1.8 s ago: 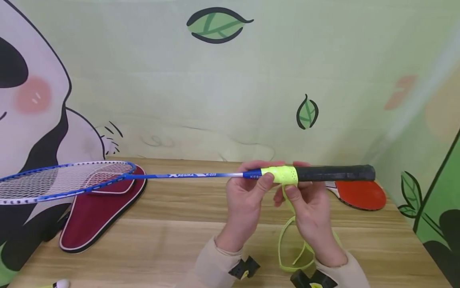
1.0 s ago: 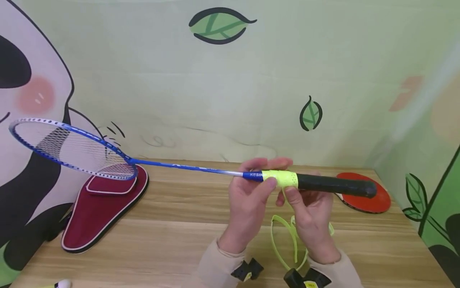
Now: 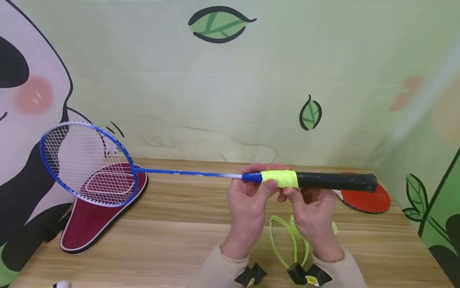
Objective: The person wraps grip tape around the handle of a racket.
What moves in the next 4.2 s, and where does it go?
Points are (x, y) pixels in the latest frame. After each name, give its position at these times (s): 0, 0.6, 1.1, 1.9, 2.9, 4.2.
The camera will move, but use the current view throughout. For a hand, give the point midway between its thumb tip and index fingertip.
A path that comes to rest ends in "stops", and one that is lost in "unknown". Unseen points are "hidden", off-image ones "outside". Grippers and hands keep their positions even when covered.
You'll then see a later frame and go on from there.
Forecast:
blue and white badminton racket: (203, 174) (198, 167) (209, 175) (206, 175) (200, 174) (197, 175)
neon yellow grip tape: (281, 179) (289, 181) (291, 184) (287, 182) (283, 183) (283, 183)
right hand: (279, 177) (284, 182) (291, 177) (286, 180) (282, 180) (280, 182)

